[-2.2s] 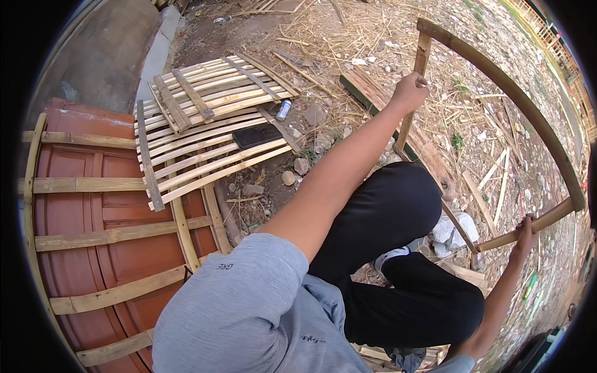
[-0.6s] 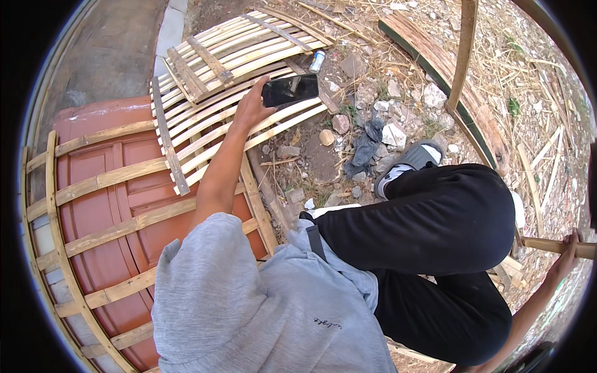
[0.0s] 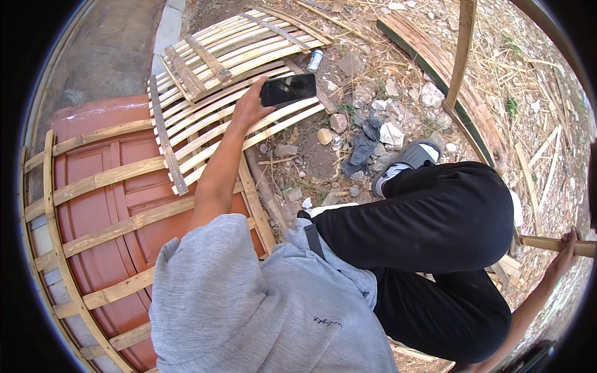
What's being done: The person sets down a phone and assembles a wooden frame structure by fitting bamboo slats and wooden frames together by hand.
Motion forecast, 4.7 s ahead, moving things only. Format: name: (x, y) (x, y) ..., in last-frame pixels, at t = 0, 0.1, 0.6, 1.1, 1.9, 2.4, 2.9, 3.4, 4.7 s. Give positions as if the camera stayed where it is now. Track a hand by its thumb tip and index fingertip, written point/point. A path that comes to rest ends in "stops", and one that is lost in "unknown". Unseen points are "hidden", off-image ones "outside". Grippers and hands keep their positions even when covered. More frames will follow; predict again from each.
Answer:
rectangular bamboo frame: (530, 126) (531, 126) (537, 128) (541, 130) (544, 131) (541, 111) (506, 98) (477, 113) (475, 129)
left hand: (273, 110)/(267, 79) (274, 108)/(268, 77) (277, 106)/(266, 73) (268, 109)/(257, 77) (394, 59)/(388, 40) (452, 59)/(447, 68) (436, 26)/(429, 22) (438, 35)/(433, 29) (410, 77)/(416, 65)
right hand: (573, 231)/(574, 227) (573, 231)/(574, 226) (574, 234)/(574, 232) (570, 221)/(571, 220) (572, 222)/(575, 221) (546, 196)/(546, 197) (501, 175)/(496, 172) (458, 193)/(447, 183) (474, 204)/(483, 211)

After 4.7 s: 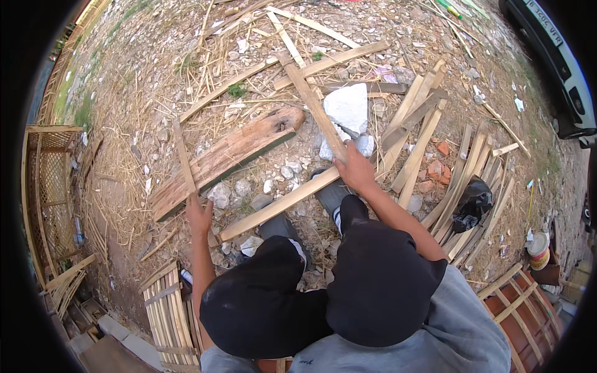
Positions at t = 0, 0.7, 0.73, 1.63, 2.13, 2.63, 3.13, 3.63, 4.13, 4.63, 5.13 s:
tan bamboo slat: (418, 149) (431, 156) (430, 154) (319, 121) (214, 141) (198, 144) (214, 134) (214, 145) (214, 141) (207, 134) (211, 135)
left hand: (211, 203)/(200, 193) (248, 241)/(239, 221) (247, 242)/(238, 222) (281, 215)/(276, 196) (262, 174)/(250, 155) (258, 150)/(259, 134) (269, 141)/(266, 132) (263, 138)/(259, 136) (261, 131)/(258, 128) (261, 139)/(255, 135) (263, 144)/(257, 140)
right hand: (336, 161)/(348, 146) (410, 166)/(429, 164) (408, 166)/(429, 163) (332, 163)/(339, 150) (290, 188)/(296, 176) (296, 200)/(294, 173) (301, 202)/(302, 187) stops

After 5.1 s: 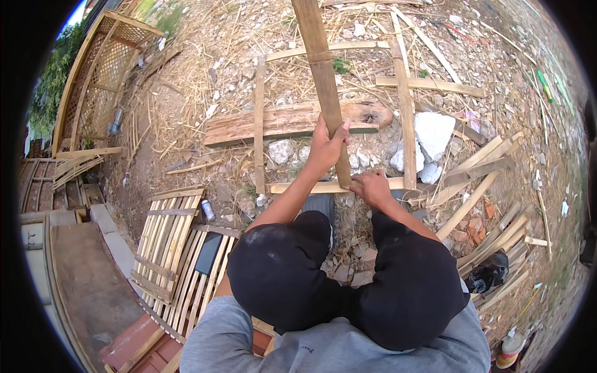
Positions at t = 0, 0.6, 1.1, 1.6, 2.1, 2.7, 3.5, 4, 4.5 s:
tan bamboo slat: (327, 91) (323, 102) (325, 105) (329, 94) (330, 93) (323, 92) (324, 93) (317, 76) (316, 83)
left hand: (348, 124)/(343, 118) (345, 133)/(339, 127) (347, 137)/(342, 129) (351, 135)/(344, 126) (353, 133)/(347, 128) (346, 131)/(341, 129) (354, 130)/(353, 113) (338, 105)/(331, 102) (340, 102)/(331, 103)
right hand: (349, 189)/(356, 180) (346, 195)/(354, 180) (348, 197)/(355, 181) (349, 195)/(355, 181) (347, 195)/(353, 179) (346, 196)/(353, 178) (386, 171)/(396, 153) (383, 161)/(392, 150) (461, 172)/(474, 183)

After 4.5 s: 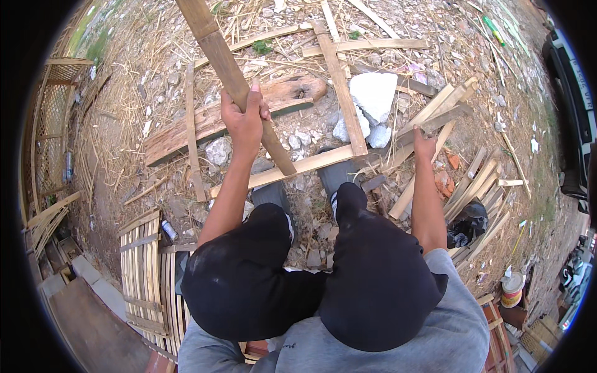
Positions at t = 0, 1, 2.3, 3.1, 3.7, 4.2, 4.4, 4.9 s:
tan bamboo slat: (229, 73) (259, 78) (240, 77) (247, 76) (255, 69) (258, 69) (255, 69) (246, 72)
dark weathered bamboo slat: (434, 124) (430, 126) outside outside outside outside outside (239, 9)
left hand: (259, 86)/(250, 89) (281, 101)/(269, 100) (276, 110)/(264, 112) (279, 112)/(266, 111) (285, 109)/(272, 110) (285, 110)/(271, 107) (285, 112)/(271, 107) (193, 17)/(147, 5)
right hand: (415, 128)/(432, 136) (425, 125)/(426, 129) outside (242, 8)/(239, 3) outside outside outside outside

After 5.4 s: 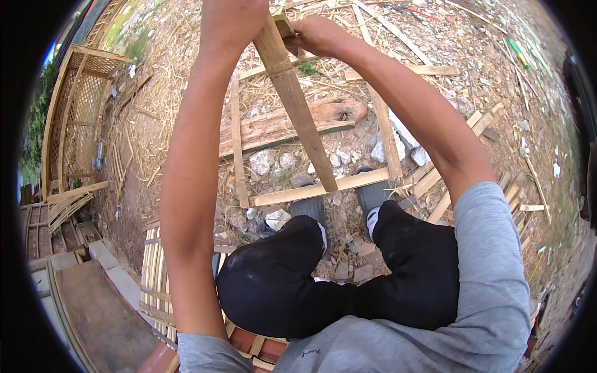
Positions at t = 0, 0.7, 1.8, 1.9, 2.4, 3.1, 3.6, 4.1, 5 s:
tan bamboo slat: (287, 86) (295, 82) (300, 95) (300, 96) (296, 95) (301, 90) (304, 83) (305, 79) (307, 72)
dark weathered bamboo slat: (285, 30) (293, 26) (300, 39) (300, 39) hidden hidden hidden hidden (275, 10)
right hand: (285, 40)/(284, 34) (280, 27)/(277, 23) (282, 19)/(282, 22) (282, 19)/(281, 22) (307, 17)/(298, 4) outside outside outside outside

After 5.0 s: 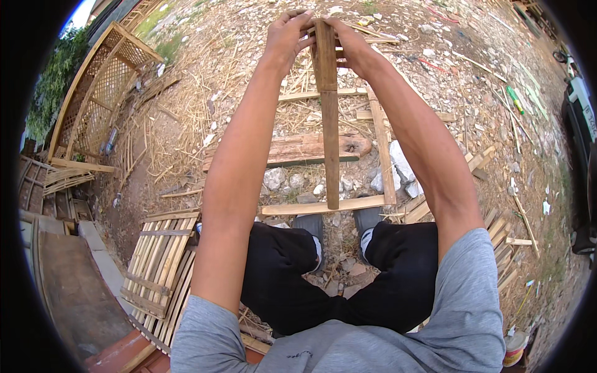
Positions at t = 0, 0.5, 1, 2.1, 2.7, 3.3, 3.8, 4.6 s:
left hand: (311, 14)/(307, 14) (309, 14)/(306, 10) (308, 19)/(302, 6) (320, 20)/(321, 27) (310, 20)/(316, 28) (315, 19)/(321, 27) (310, 21)/(319, 27) (305, 18)/(311, 23)
right hand: (325, 20)/(318, 34) (323, 19)/(315, 31) (319, 20)/(314, 33) (330, 21)/(326, 33) (323, 19)/(316, 30) (324, 21)/(324, 29) (322, 19)/(319, 29) (314, 19)/(314, 20)

